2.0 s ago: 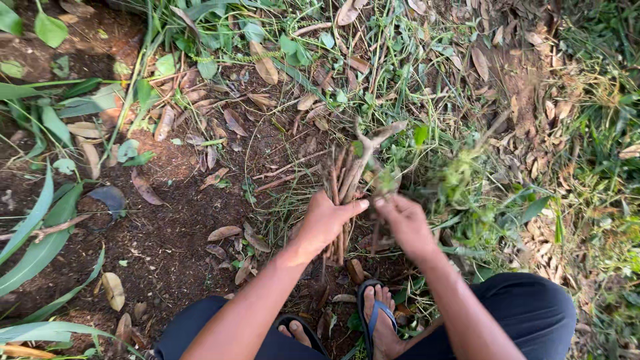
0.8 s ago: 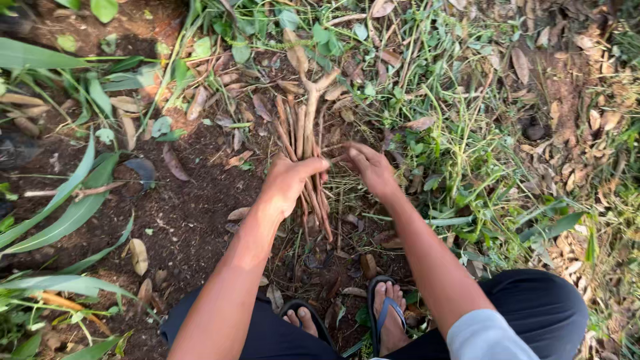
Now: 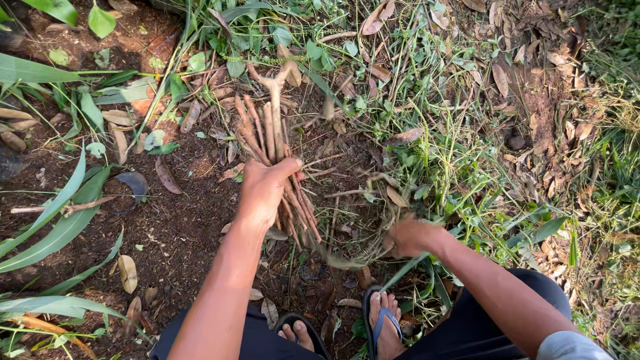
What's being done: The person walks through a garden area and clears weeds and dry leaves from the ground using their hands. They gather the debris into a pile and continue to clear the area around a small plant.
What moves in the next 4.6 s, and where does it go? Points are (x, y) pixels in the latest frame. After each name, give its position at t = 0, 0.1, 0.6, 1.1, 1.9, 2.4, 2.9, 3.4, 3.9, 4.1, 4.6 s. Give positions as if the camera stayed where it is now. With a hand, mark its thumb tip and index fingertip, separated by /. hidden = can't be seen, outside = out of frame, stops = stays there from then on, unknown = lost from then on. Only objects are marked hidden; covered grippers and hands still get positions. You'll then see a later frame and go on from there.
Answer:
large bundle of dry sticks: (277, 165) (275, 165) (283, 165) (273, 151) (295, 163) (221, 147) (236, 152) (274, 159) (261, 158) (285, 161) (281, 164)
tangle of thin dry grass: (365, 245) (360, 246) (344, 244) stops
left hand: (297, 163)/(297, 160) (293, 163)/(293, 158) (302, 172)/(301, 171) (297, 157)/(298, 149) (314, 175)/(314, 151) (242, 140)/(230, 125) (258, 148)/(251, 129) (299, 164)/(290, 158) (287, 158)/(276, 144) (308, 168)/(303, 151) (301, 174)/(298, 162)
right hand: (379, 235)/(381, 232) (364, 215)/(365, 218) (335, 158)/(337, 150) (314, 156)/(315, 162) (312, 201)/(308, 198) (323, 180)/(317, 159) (346, 154)/(344, 150) (310, 184)/(301, 169) (338, 159)/(341, 159) (355, 138)/(355, 140) (343, 217)/(336, 186)

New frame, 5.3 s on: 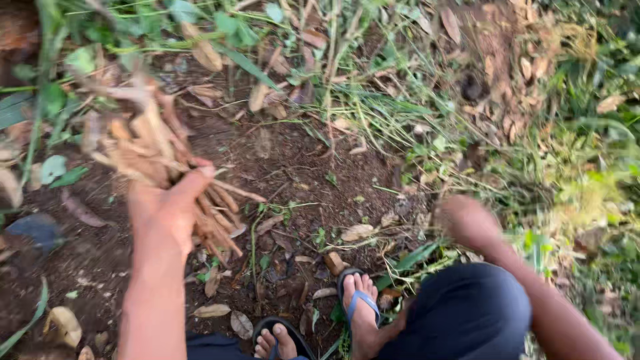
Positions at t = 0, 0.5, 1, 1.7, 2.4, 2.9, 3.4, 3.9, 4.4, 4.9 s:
large bundle of dry sticks: (170, 170) (162, 175) (180, 152) (212, 155) (245, 145) (186, 136) (149, 208) (124, 199) (251, 131) (247, 143)
clump of leafy green weeds: (530, 205) (515, 231) hidden hidden hidden hidden hidden hidden hidden hidden
clump of cut grass and vines: hidden hidden hidden hidden (393, 86) (393, 86) (393, 86) (443, 161) (412, 136) (427, 198)
left hand: (207, 173)/(192, 156) (193, 182)/(169, 155) (208, 157)/(198, 137) (231, 169)/(225, 161) (258, 149)/(262, 132) (205, 135)/(200, 113) (157, 201)/(160, 190) (147, 203)/(148, 179) (265, 125)/(259, 119) (255, 139)/(258, 134)
right hand: (445, 224)/(437, 208) (454, 278)/(459, 272) (396, 170)/(404, 181) (281, 186)/(282, 186) (282, 135)/(278, 128) (305, 101)/(307, 86) (352, 102)/(353, 89) (512, 184)/(514, 181) (412, 142)/(426, 132) (478, 236)/(452, 217)

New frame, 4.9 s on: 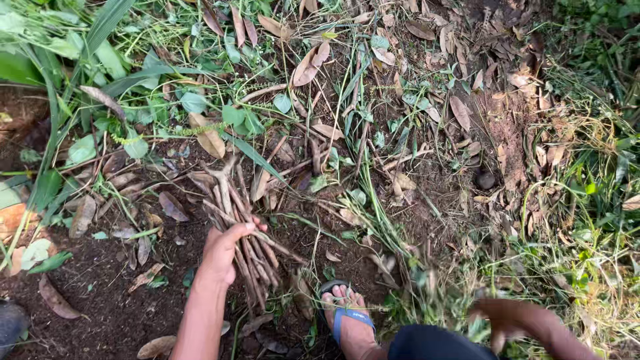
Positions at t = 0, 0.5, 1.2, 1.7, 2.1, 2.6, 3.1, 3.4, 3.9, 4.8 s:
large bundle of dry sticks: (243, 230) (236, 238) (265, 234) (252, 240) (249, 234) (275, 240) (258, 243) (277, 245) (256, 249) (269, 241)
short brown twig: hidden hidden hidden hidden (411, 143) (295, 222) hidden hidden hidden hidden
left hand: (251, 228)/(256, 220) (240, 228)/(242, 215) (268, 224)/(273, 213) (255, 233)/(257, 212) (253, 228)/(254, 210) (280, 240)/(284, 213) (263, 241)/(273, 211) (282, 244)/(290, 212) (255, 242)/(262, 214) (266, 236)/(272, 209)
right hand: (495, 350)/(464, 318) (344, 142)/(360, 131) (351, 163)/(358, 156) (320, 207)/(318, 201) (393, 168)/(397, 166) (320, 248)/(309, 236) (389, 177)/(395, 172) (363, 188)/(364, 179) (335, 115)/(340, 111) (343, 187)/(350, 176)

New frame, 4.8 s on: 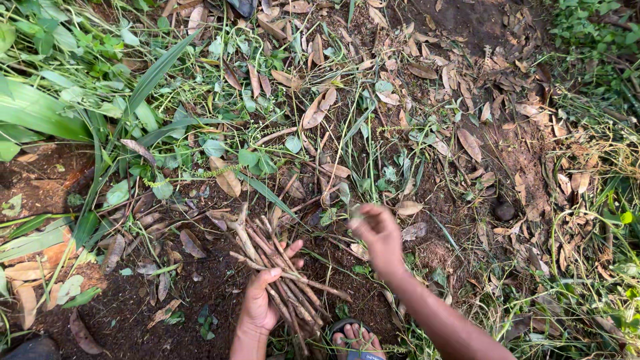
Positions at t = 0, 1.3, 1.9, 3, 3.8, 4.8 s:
large bundle of dry sticks: (280, 277) (252, 270) (164, 280) (156, 284) (234, 270) (213, 296)
thin dark twig: hidden hidden hidden (290, 151) (262, 258) hidden
left hand: (276, 272)/(283, 245) (249, 269)/(260, 247) (154, 283)/(161, 250) (143, 284)/(157, 253) (227, 274)/(240, 252) (199, 297)/(224, 264)
right hand: (352, 222)/(359, 211) (309, 178)/(317, 168) (272, 274)/(257, 247) (286, 162)/(289, 155) (239, 236)/(241, 234) (331, 155)/(329, 148)

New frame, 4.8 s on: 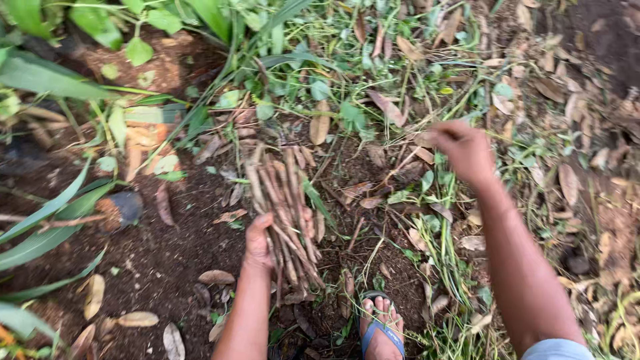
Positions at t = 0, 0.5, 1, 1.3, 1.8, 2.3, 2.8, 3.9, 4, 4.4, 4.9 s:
large bundle of dry sticks: (284, 220) (288, 210) (255, 208) (240, 210) (225, 214) (240, 214) (254, 213) (252, 211) (250, 208) (260, 210) (252, 208)
small bunch of brown twigs: hidden hidden (423, 141) (305, 189) (477, 111) (462, 154) (614, 154) (581, 182) outside (561, 189) (401, 227)
left hand: (275, 215)/(300, 197) (280, 201)/(299, 190) (250, 203)/(267, 189) (226, 203)/(244, 189) (213, 210)/(233, 192) (228, 211)/(246, 191) (247, 212)/(262, 192) (244, 209)/(259, 186) (242, 209)/(260, 187) (253, 209)/(270, 187) (244, 207)/(263, 190)
right hand: (434, 137)/(434, 130) (427, 165)/(427, 160) (417, 162)/(418, 167) (330, 190)/(320, 187) (494, 109)/(486, 109) (451, 171)/(460, 166) (579, 153)/(577, 150) (573, 190)/(570, 203) (631, 181)/(631, 171) (584, 177)/(582, 172) (397, 239)/(411, 238)

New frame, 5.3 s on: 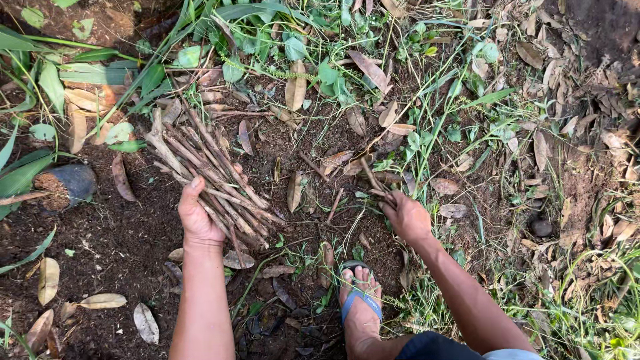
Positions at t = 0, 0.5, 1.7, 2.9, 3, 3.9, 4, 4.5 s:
large bundle of dry sticks: (210, 180) (207, 175) (185, 180) (168, 182) (170, 182) (131, 196) (135, 201) (153, 209)
small bunch of brown twigs: (382, 190) (383, 176) (350, 176) (414, 101) (364, 154) (307, 116) (283, 94) (254, 128)
left hand: (201, 178)/(221, 157) (200, 177)/(218, 157) (170, 179)/(190, 154) (149, 183)/(174, 157) (154, 185)/(173, 156) (109, 199)/(133, 170) (111, 202)/(135, 174) (125, 210)/(152, 182)
right hand: (384, 203)/(395, 204) (375, 182)/(370, 163) (360, 172)/(356, 171) (379, 108)/(379, 107) (364, 148)/(368, 131) (314, 134)/(322, 129) (296, 118)/(304, 108) (260, 130)/(256, 122)

